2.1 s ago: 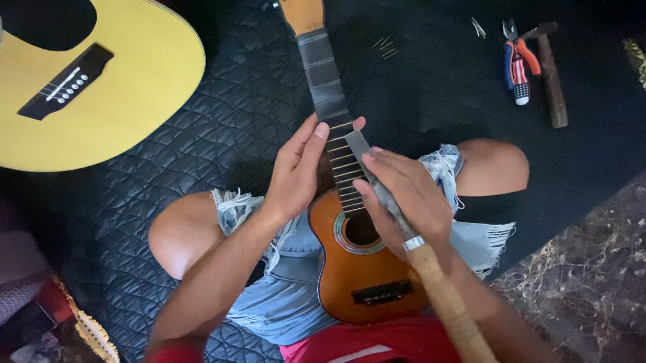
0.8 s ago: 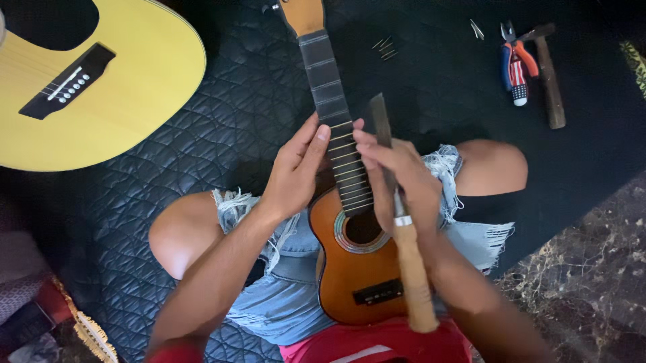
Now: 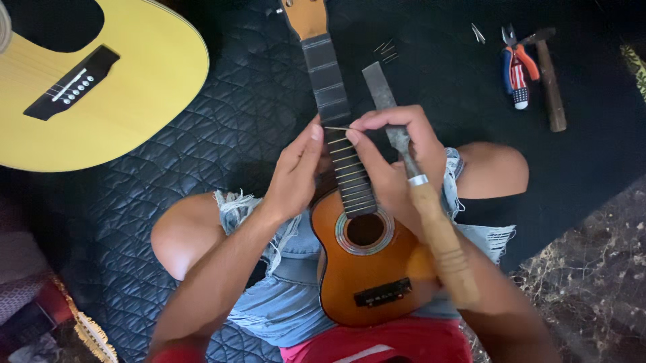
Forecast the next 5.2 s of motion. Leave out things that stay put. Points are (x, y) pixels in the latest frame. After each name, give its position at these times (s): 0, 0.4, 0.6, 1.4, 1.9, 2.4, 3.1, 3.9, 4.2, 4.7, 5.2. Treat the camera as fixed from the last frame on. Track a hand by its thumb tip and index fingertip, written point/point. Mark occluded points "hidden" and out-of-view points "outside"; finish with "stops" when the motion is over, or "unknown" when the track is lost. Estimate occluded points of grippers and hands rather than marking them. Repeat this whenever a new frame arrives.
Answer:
small orange-brown ukulele: (358, 206) (352, 202) (345, 202) (345, 195) (344, 196) (347, 198) (352, 206) stops
wooden-handled chisel: (418, 180) (454, 168) (496, 106) (435, 78) (428, 82) (470, 66) (423, 239) (399, 244) (390, 246) stops
thin brass fret wire: (337, 128) (362, 113) (418, 61) (394, 63) stops
left hand: (327, 133)/(340, 106) (327, 130)/(339, 104) (318, 129)/(329, 116) (317, 122)/(323, 127) (316, 123)/(326, 118) (319, 129)/(328, 114) (339, 139)/(341, 100) stops
right hand: (351, 122)/(369, 123) (382, 109)/(405, 107) (430, 68)/(451, 60) (403, 58)/(410, 51) (406, 60)/(410, 50) (446, 34)/(455, 13) (373, 191)/(379, 166) (354, 193)/(362, 168) (346, 191)/(356, 167) (346, 188)/(352, 164) (351, 185)/(354, 165)

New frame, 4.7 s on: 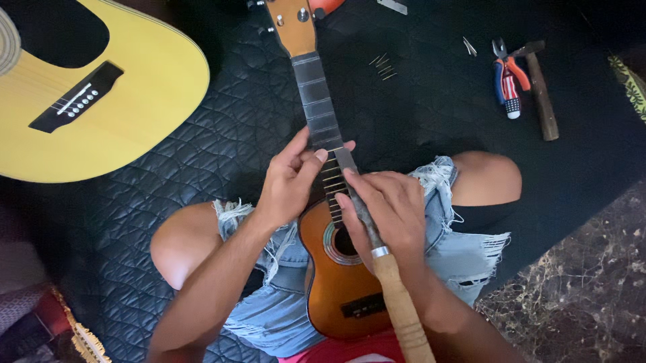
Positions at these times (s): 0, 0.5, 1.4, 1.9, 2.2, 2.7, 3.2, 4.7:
wooden-handled chisel: (381, 252) (383, 253) (380, 256) (383, 255) (372, 259) (374, 258) (380, 261) (369, 264)
right hand: (339, 197)/(345, 175) (344, 195)/(346, 176) (337, 206)/(344, 174) (342, 205)/(345, 174) (336, 207)/(339, 174) (329, 212)/(335, 173) (333, 218)/(338, 174) (328, 222)/(334, 177)

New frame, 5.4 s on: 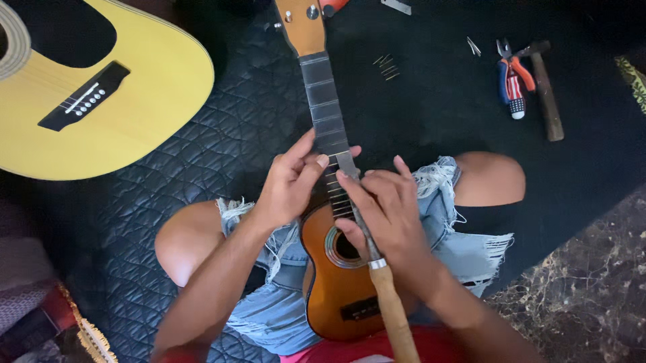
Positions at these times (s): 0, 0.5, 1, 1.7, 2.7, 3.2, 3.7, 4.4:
wooden-handled chisel: (378, 264) (375, 265) (378, 260) (363, 263) (375, 261) (374, 262) (366, 263) (410, 269)
right hand: (333, 225)/(339, 180) (331, 221)/(336, 178) (332, 208)/(332, 173) (326, 213)/(327, 176) (333, 209)/(329, 177) (329, 210)/(325, 178) (324, 219)/(323, 180) (369, 254)/(354, 197)

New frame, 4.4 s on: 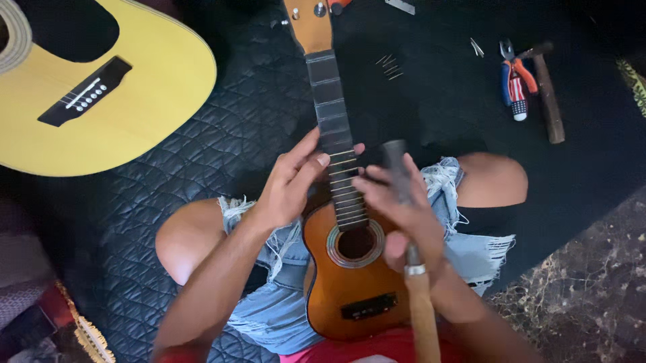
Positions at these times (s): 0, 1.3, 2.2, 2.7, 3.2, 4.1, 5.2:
wooden-handled chisel: (415, 269) (452, 175) (423, 89) (418, 91) (429, 89) (411, 252) (387, 259)
thin brass fret wire: (341, 153) (379, 120) (403, 78) stops
left hand: (335, 156)/(346, 116) (338, 152)/(343, 116) (327, 146)/(340, 125) (326, 147)/(339, 127) (327, 146)/(341, 124) (342, 154)/(337, 108) (350, 157)/(342, 109)
right hand: (374, 253)/(359, 196) (390, 126)/(404, 123) (409, 77)/(412, 71) (411, 81)/(412, 76) (414, 66)/(415, 61) (359, 211)/(368, 180) (352, 205)/(358, 187)

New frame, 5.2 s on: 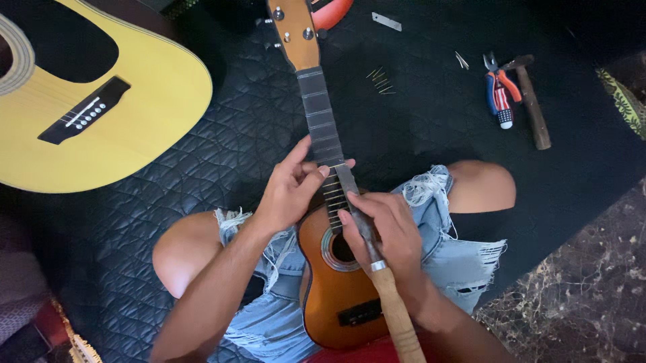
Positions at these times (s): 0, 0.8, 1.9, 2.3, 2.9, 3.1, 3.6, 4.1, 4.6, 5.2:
wooden-handled chisel: (378, 266) (379, 266) (378, 266) (370, 266) (374, 264) (371, 267) (366, 268) stops
right hand: (343, 214)/(348, 197) (344, 213)/(349, 198) (344, 214)/(345, 199) (333, 219)/(342, 198) (338, 217)/(341, 196) (338, 218)/(341, 198) (335, 221)/(340, 198) (336, 223)/(342, 198) (330, 223)/(336, 198) (332, 220)/(334, 197)

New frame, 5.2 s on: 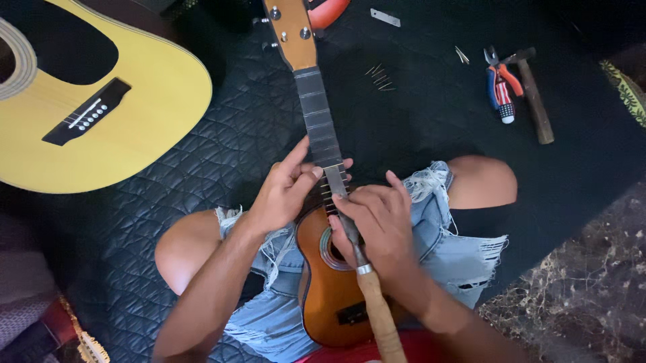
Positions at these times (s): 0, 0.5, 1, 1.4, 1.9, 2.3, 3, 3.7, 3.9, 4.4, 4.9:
wooden-handled chisel: (364, 269) (364, 269) (361, 271) (359, 271) (357, 270) (358, 269) (377, 269) (387, 265) (382, 265) (376, 268) (362, 272)
right hand: (330, 217)/(332, 194) (331, 218)/(331, 196) (327, 223)/(330, 199) (326, 219)/(326, 197) (325, 220)/(326, 197) (325, 223)/(328, 199) (340, 224)/(341, 201) (347, 220)/(349, 199) (344, 218)/(348, 197) (336, 222)/(341, 201) (328, 223)/(332, 203)

